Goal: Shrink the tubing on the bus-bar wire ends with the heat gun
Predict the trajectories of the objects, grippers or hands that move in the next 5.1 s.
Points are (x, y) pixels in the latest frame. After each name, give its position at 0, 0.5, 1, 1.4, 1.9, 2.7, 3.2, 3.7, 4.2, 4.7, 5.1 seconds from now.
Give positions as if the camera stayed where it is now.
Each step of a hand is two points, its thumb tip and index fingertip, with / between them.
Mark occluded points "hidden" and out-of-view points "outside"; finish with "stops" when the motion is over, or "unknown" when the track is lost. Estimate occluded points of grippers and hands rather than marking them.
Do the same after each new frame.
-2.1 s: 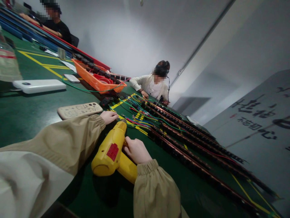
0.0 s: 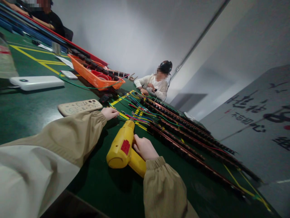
yellow heat gun: (123, 147) (140, 149) (129, 148) (122, 144) (119, 143) (138, 147) (126, 145) (116, 140) (135, 147) (136, 148) (126, 141)
bunch of colored bus-bar wire ends: (131, 119) (133, 119) (136, 120) (137, 122) (137, 123) (134, 122) (136, 122) (135, 121) (133, 121) stops
left hand: (119, 113)/(115, 118) (121, 114)/(118, 115) (125, 117)/(127, 114) (126, 116)/(127, 117) (126, 113)/(127, 115) (126, 117)/(126, 117) (126, 115)/(126, 116) (125, 114)/(126, 116) stops
right hand: (134, 143)/(133, 141) (150, 147)/(149, 146) (140, 145)/(139, 144) (133, 140)/(133, 139) (130, 139)/(131, 138) (149, 145)/(148, 145) (137, 142)/(137, 141) (128, 138)/(129, 137) (147, 146)/(146, 144) (146, 146)/(146, 144) (137, 140)/(137, 141)

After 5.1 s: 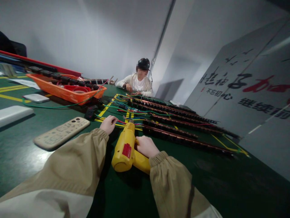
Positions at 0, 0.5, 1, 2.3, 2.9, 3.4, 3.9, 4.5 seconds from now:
yellow heat gun: (126, 148) (115, 149) (114, 152) (128, 155) (116, 153) (138, 152) (134, 154) (117, 156)
right hand: (136, 144)/(136, 144) (127, 144)/(128, 143) (127, 147)/(128, 144) (140, 148)/(139, 147) (129, 146)/(127, 146) (148, 148)/(146, 147) (144, 149)/(143, 147) (128, 148)/(128, 146)

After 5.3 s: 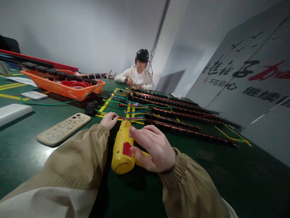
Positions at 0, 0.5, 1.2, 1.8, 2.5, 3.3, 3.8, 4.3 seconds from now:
yellow heat gun: (124, 148) (124, 148) (123, 147) (116, 145) (141, 144) (120, 147) (127, 145) (133, 144)

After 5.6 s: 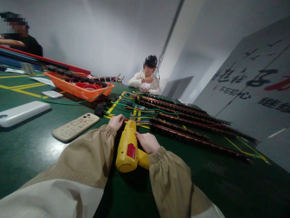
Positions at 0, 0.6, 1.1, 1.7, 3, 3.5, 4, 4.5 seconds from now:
yellow heat gun: (128, 147) (145, 146) (147, 146) (147, 146) (133, 146) (122, 147) (135, 147) (144, 151)
bunch of colored bus-bar wire ends: (138, 124) (135, 123) (136, 123) (135, 123) (132, 122) stops
right hand: (137, 132)/(136, 144) (152, 133)/(153, 146) (154, 133)/(155, 145) (155, 133)/(154, 145) (142, 131)/(142, 144) (131, 131)/(132, 141) (144, 133)/(143, 144) (154, 144)/(154, 149)

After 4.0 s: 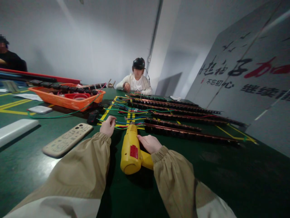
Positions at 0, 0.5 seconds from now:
yellow heat gun: (131, 150) (141, 153)
right hand: (138, 135)/(140, 146) (150, 144)/(151, 149)

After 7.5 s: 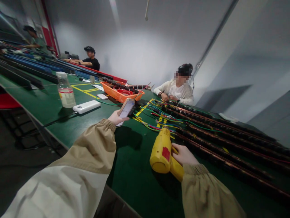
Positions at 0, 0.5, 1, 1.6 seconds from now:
smartphone in beige patterned case: (126, 110) (122, 121) (115, 120) (115, 121)
left hand: (131, 120)/(128, 112) (126, 126)/(121, 118) (126, 119)/(125, 115) (143, 121)/(146, 121)

